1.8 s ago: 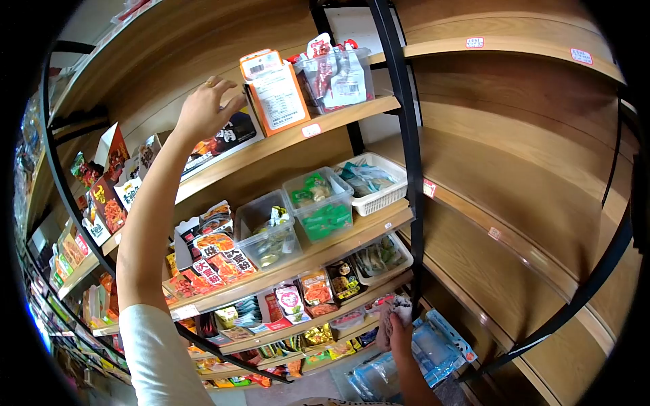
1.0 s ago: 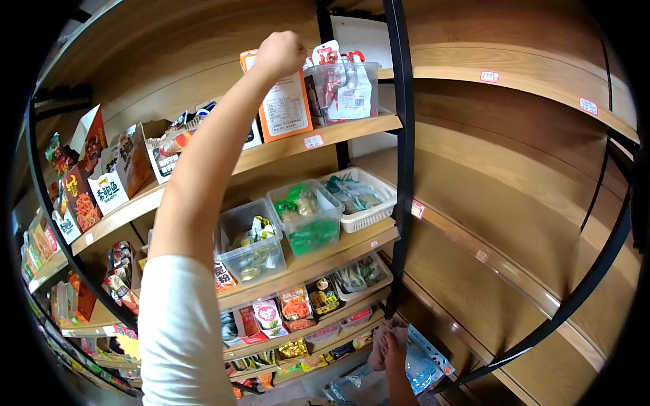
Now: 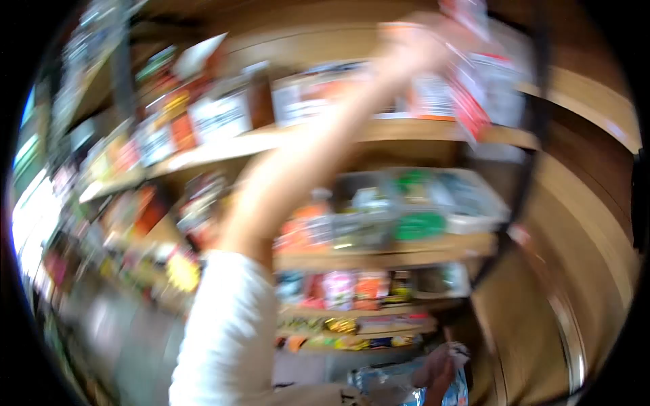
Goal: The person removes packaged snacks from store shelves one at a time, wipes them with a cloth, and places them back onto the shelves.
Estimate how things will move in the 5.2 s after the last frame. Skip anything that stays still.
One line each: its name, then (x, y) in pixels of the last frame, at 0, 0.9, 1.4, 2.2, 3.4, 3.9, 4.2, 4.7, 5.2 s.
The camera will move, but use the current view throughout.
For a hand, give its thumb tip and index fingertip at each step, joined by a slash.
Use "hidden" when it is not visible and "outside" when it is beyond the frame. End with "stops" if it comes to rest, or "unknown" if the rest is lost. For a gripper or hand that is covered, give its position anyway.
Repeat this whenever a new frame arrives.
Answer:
gray cleaning cloth: (441, 363) (278, 329) (278, 341) (291, 338) (308, 323) (307, 326) (304, 331) (310, 326) (310, 328)
long white and red meat snack packet: (466, 61) (269, 339) (269, 345) (261, 346) (289, 350) (290, 349) (287, 348) (292, 353) (291, 352)
left hand: (458, 50)/(453, 49) (251, 346)/(250, 342) (245, 355)/(244, 351) (244, 352)/(244, 349) (267, 385)/(272, 377) (270, 383)/(275, 374) (271, 381)/(278, 371) (268, 384)/(272, 376) (267, 383)/(273, 375)
right hand: (450, 361)/(448, 355) (259, 344)/(260, 328) (258, 355)/(262, 335) (278, 338)/(283, 328) (290, 331)/(289, 327) (287, 334)/(288, 326) (281, 336)/(290, 322) (297, 332)/(290, 326) (296, 334)/(291, 325)

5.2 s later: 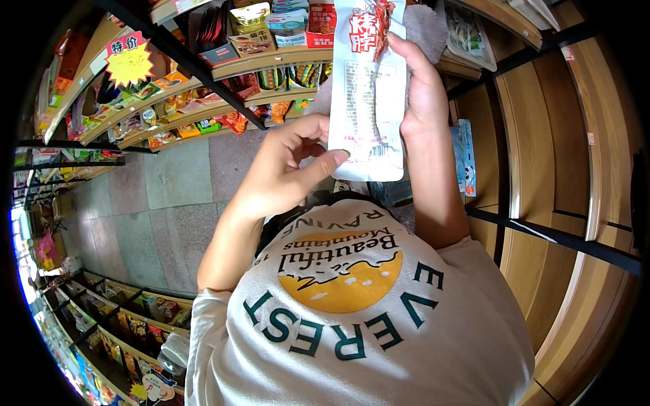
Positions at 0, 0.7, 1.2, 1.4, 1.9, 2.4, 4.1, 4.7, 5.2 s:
gray cleaning cloth: (424, 30) (437, 53) (438, 50) (438, 48) (442, 47) (472, 43) (508, 165) (494, 184) (494, 155)
long white and red meat snack packet: (367, 85) (362, 82) (362, 77) (361, 76) (371, 41) (427, 8) hidden hidden hidden
teal and white snack pouch: hidden hidden hidden hidden hidden outside outside outside (544, 79)
left hand: (342, 157)/(350, 135) (336, 142)/(347, 120) (333, 139)/(340, 119) (332, 138)/(339, 120) (337, 129)/(343, 112) (409, 65)/(393, 23) unknown
right hand: (396, 40)/(369, 31) (389, 82)/(378, 53) (392, 73)/(381, 48) (389, 73)/(382, 46) (388, 73)/(398, 38) (440, 60)/(463, 34) (502, 160)/(507, 159) (488, 179)/(493, 179) (510, 161)/(498, 149)

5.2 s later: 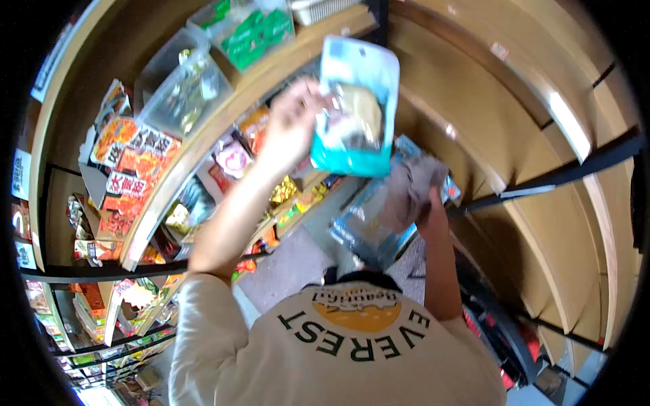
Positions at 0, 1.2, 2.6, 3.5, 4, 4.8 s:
gray cleaning cloth: (411, 191) (271, 216) (262, 228) (277, 220) (387, 208) (427, 204)
teal and white snack pouch: (355, 107) (251, 246) (250, 250) (278, 191) (366, 168) outside
left hand: (325, 95)/(331, 97) (209, 255)/(224, 241) (202, 272)/(213, 257) (252, 213)/(265, 203) (346, 150)/(346, 148) (257, 7)/(245, 7)
right hand: (429, 186)/(416, 176) (259, 249)/(255, 213) (252, 260)/(246, 230) (279, 245)/(279, 211) (369, 190)/(369, 157) (432, 201)/(432, 188)

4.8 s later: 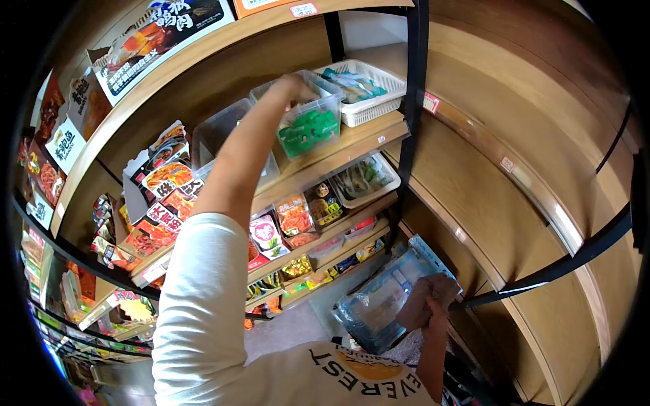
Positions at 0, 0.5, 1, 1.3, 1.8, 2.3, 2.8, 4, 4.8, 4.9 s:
gray cleaning cloth: (427, 299) (414, 304) (316, 290) (287, 293) (279, 300) (294, 294) (299, 299) (286, 309) (386, 304) (390, 300)
clear snack packet with green ends: (299, 98) (265, 69) (269, 264) (244, 279) (236, 283) (238, 280) (247, 279) (261, 271) (294, 91) (294, 91)
left hand: (312, 102)/(302, 96) (266, 52)/(272, 59) (255, 279)/(246, 255) (222, 289)/(215, 270) (214, 298)/(205, 279) (221, 314)/(195, 291) (222, 316)/(198, 289) (217, 310)/(196, 278) (269, 56)/(266, 59) (250, 73)/(246, 64)
right hand: (431, 297)/(434, 286) (416, 301)/(421, 290) (309, 296)/(322, 265) (288, 303)/(294, 270) (275, 312)/(285, 277) (287, 308)/(300, 274) (293, 317)/(304, 284) (280, 331)/(289, 295) (387, 307)/(396, 289) (389, 303)/(397, 285)

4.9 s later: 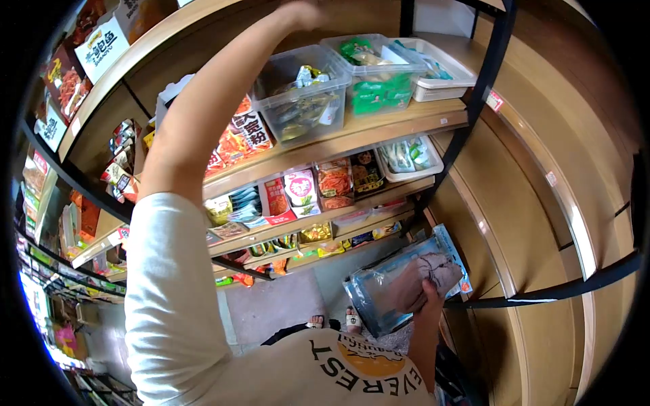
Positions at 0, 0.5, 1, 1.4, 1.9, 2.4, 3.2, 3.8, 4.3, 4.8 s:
gray cleaning cloth: (425, 280) (389, 272) (370, 275) (363, 275) (328, 229) (299, 238) (308, 248) (311, 254) (307, 256) (332, 242)
orange wide noodle snack packet: hidden (219, 106) (214, 100) (184, 98) (297, 238) (268, 253) (273, 258) (275, 262) (279, 267) (309, 229)
left hand: (331, 21)/(327, 11) (188, 93)/(185, 77) (181, 93)/(180, 90) (142, 88)/(144, 91) (267, 295)/(265, 291) (226, 262)/(232, 263) (235, 267)/(239, 268) (232, 263)/(241, 251) (262, 248)/(276, 238) (285, 205)/(294, 189)
right hand: (425, 284)/(433, 268) (401, 268)/(397, 253) (379, 271)/(374, 255) (371, 271)/(365, 255) (309, 247)/(295, 236) (278, 266)/(275, 248) (283, 280)/(282, 251) (285, 283)/(283, 253) (285, 274)/(280, 249) (296, 268)/(297, 244)

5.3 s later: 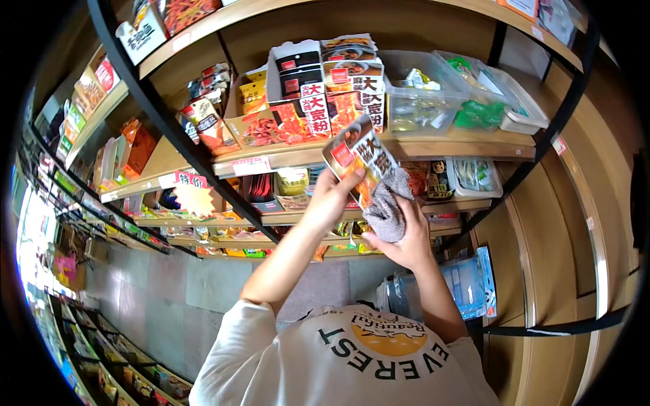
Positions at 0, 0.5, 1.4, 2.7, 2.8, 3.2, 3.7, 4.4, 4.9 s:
gray cleaning cloth: (388, 205) (426, 236) (419, 251) (396, 297) (387, 293) (385, 285) (376, 275) (389, 280) (386, 285)
orange wide noodle snack packet: (362, 162) (350, 64) (339, 54) (345, 78) stops
red and cream tripe snack packet: (205, 121) (205, 121) (205, 121) (214, 125) (215, 124) (175, 176) (215, 236) (225, 239) (225, 245)
left hand: (360, 168)/(363, 160) (335, 71)/(339, 65) (330, 57)/(335, 51) (193, 120)/(192, 105) (195, 106)/(196, 105) (138, 164)/(137, 164) (167, 209)/(176, 211) (174, 207)/(193, 194) (173, 210)/(192, 196)
right hand: (370, 233)/(392, 193) (415, 236)/(431, 220) (408, 253)/(429, 235) (391, 292)/(409, 282) (381, 287)/(401, 275) (380, 278)/(393, 267) (372, 268)/(381, 255) (382, 276)/(394, 263) (381, 277)/(393, 266)

